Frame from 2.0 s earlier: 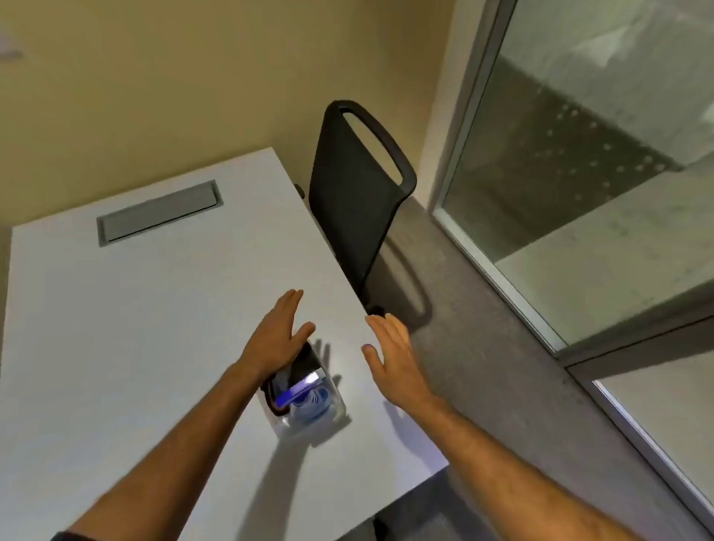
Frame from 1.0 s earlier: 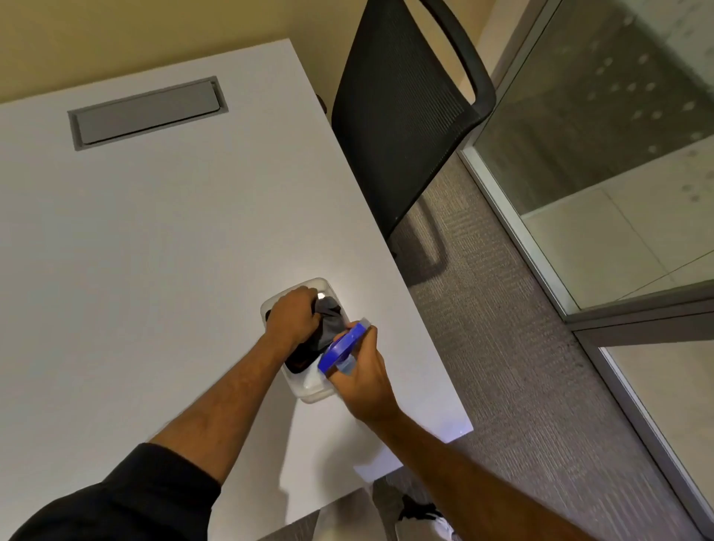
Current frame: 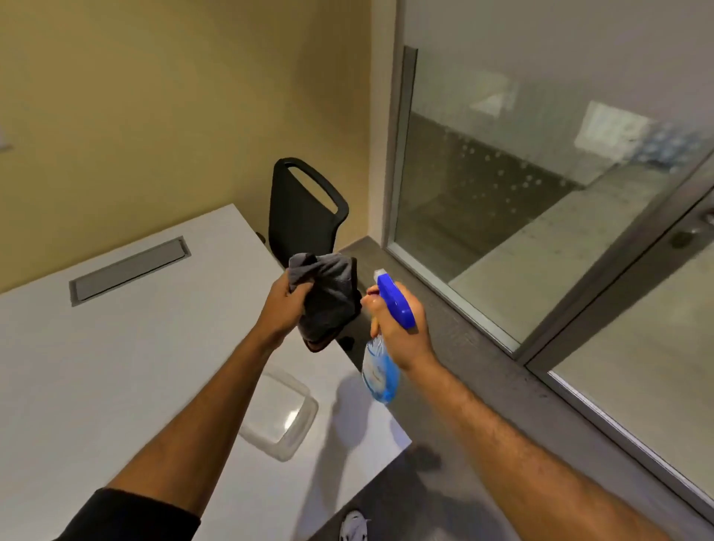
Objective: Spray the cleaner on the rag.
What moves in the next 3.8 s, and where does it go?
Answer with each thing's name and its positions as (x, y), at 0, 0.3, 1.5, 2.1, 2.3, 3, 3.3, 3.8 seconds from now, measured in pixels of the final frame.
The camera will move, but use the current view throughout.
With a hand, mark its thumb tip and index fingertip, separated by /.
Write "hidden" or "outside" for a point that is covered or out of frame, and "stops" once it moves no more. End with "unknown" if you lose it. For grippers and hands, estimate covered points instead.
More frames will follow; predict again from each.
gray and orange rag: (327, 296) (424, 264) (510, 249) (513, 244) (515, 246) (457, 242) (360, 268) (241, 342)
blue cleaner spray bottle: (384, 346) (488, 381) (595, 383) (594, 380) (599, 359) (529, 353) (444, 378) (323, 387)
left hand: (310, 279)/(313, 264) (398, 236)/(405, 226) (485, 215)/(487, 211) (487, 211)/(488, 207) (489, 212)/(492, 208) (427, 210)/(433, 206) (331, 238)/(330, 234) (208, 318)/(216, 317)
right hand: (370, 299)/(369, 301) (450, 309)/(457, 333) (554, 302)/(551, 322) (556, 301)/(554, 321) (556, 285)/(552, 306) (487, 288)/(490, 306) (400, 319)/(408, 338) (304, 357)/(306, 356)

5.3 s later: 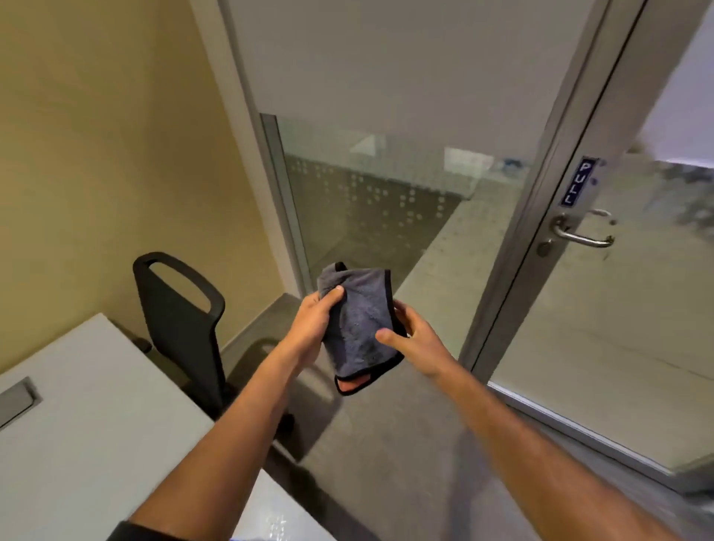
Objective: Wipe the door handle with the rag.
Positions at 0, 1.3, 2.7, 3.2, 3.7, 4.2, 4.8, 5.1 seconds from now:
gray and orange rag: (360, 325) (582, 206) (607, 227) (571, 236) (598, 233) (552, 244) (562, 248) (553, 250)
left hand: (345, 289)/(356, 293) (594, 149)/(624, 131) (587, 147)/(622, 139) (579, 153)/(626, 134) (583, 151)/(625, 133) (587, 150)/(624, 136) (590, 144)/(623, 138) (591, 144)/(624, 135)
right hand: (373, 332)/(383, 305) (582, 198)/(620, 201) (613, 236)/(620, 224) (542, 251)/(561, 231) (594, 249)/(602, 230) (546, 245)/(563, 246) (544, 253)/(553, 248) (541, 265)/(554, 240)

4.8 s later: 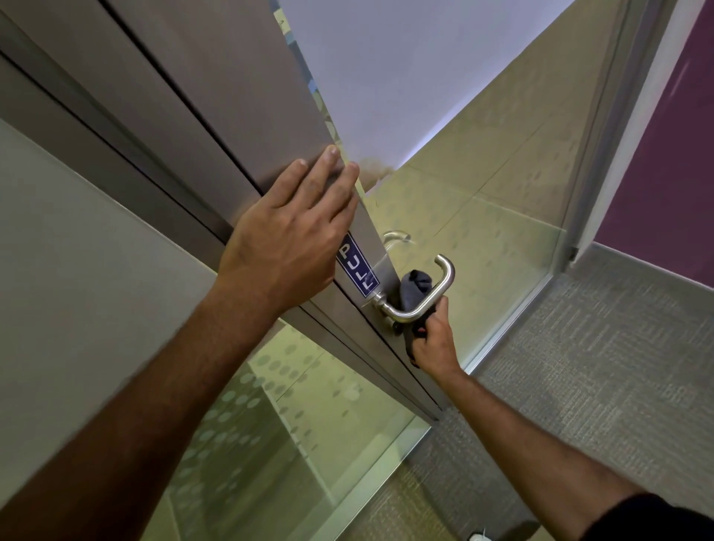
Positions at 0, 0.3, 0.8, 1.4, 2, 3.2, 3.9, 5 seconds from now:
gray and orange rag: (415, 303) (413, 316) (446, 251) (379, 294) (437, 263) (421, 326) (412, 304) (445, 266)
left hand: (342, 231)/(354, 175) (338, 226)/(352, 171) (355, 232)/(363, 158) (347, 235)/(352, 167) (355, 236)/(352, 166) (357, 237)/(344, 169) (356, 238)/(346, 174) (358, 238)/(345, 175)
right hand: (412, 328)/(410, 314) (426, 339)/(402, 309) (440, 296)/(461, 231) (382, 331)/(386, 281) (455, 276)/(424, 271) (430, 330)/(420, 318) (411, 351)/(379, 304) (457, 268)/(436, 250)

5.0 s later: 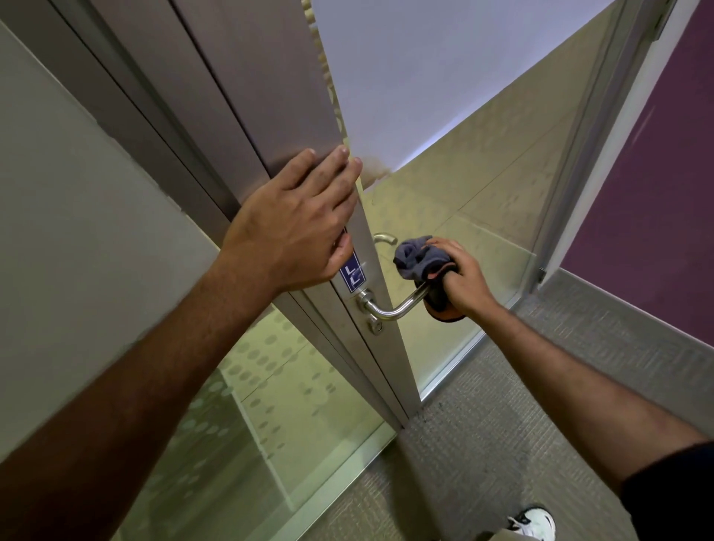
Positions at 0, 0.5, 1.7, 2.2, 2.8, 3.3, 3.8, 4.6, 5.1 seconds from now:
gray and orange rag: (428, 271) (437, 282) (407, 285) (407, 284) (377, 251) (390, 294) (422, 285) (387, 332) (449, 274)
left hand: (356, 230)/(348, 172) (355, 228)/(349, 171) (349, 231)/(344, 175) (355, 231)/(355, 159) (351, 226)/(357, 165) (357, 227)/(361, 160) (353, 226)/(361, 162) (351, 223)/(356, 159) (351, 223)/(355, 162)
right hand: (440, 273)/(422, 255) (435, 254)/(420, 270) (396, 328)/(383, 283) (428, 301)/(405, 267) (372, 295)/(360, 244) (409, 324)/(385, 320) (428, 268)/(418, 256) (412, 329)/(400, 319) (467, 274)/(464, 252)

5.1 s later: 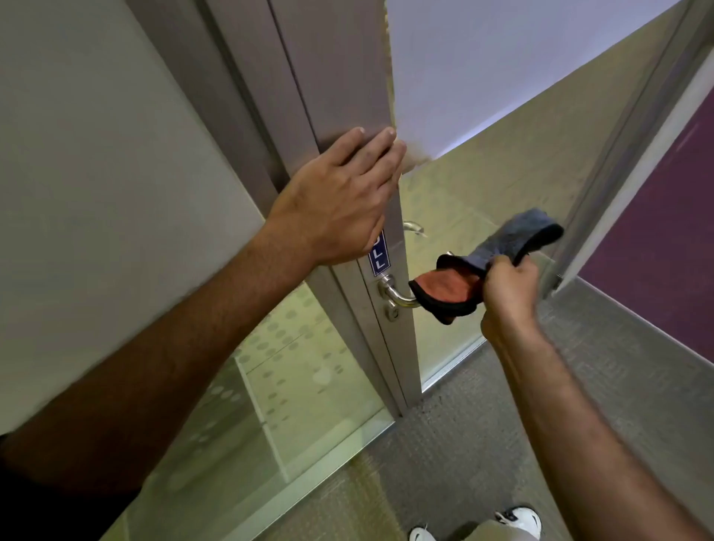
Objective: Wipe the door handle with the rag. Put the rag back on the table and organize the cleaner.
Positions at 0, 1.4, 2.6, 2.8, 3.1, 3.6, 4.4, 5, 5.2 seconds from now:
gray and orange rag: (474, 268) (439, 248) (396, 294) (396, 307) (443, 275) (503, 249) (643, 307) outside outside
left hand: (391, 206)/(400, 145) (394, 207)/(402, 145) (394, 206)/(401, 146) (392, 207)/(400, 146) (391, 210)/(398, 149) (467, 232)/(436, 182) (577, 312)/(555, 275) outside outside
right hand: (492, 270)/(491, 248) (437, 294)/(450, 232) (402, 332)/(386, 293) (415, 342)/(392, 321) (455, 275)/(444, 257) (511, 218)/(493, 204) (599, 279)/(563, 245) outside outside

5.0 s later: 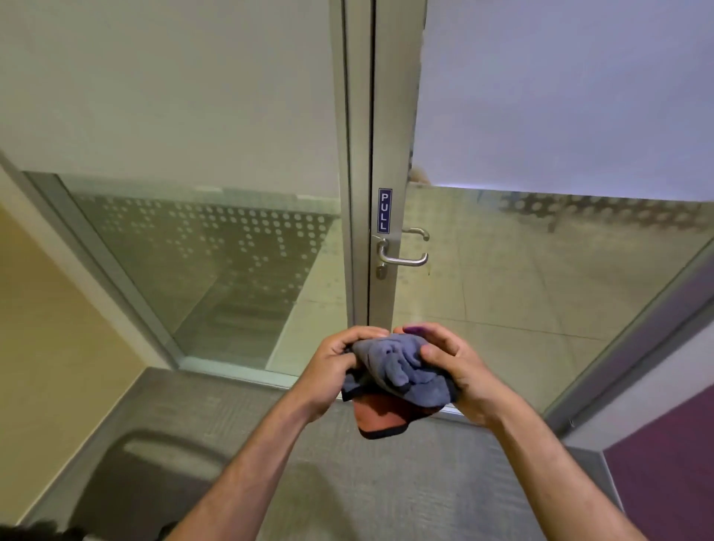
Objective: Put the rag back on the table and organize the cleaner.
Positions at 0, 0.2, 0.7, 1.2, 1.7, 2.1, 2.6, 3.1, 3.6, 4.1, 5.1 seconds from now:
gray and orange rag: (396, 377) (384, 425) outside hidden outside outside outside outside outside stops
left hand: (359, 364)/(384, 344) (338, 405)/(372, 388) outside unknown
right hand: (416, 349)/(402, 333) (399, 401)/(386, 378) outside/(256, 516) outside outside outside outside outside outside outside outside

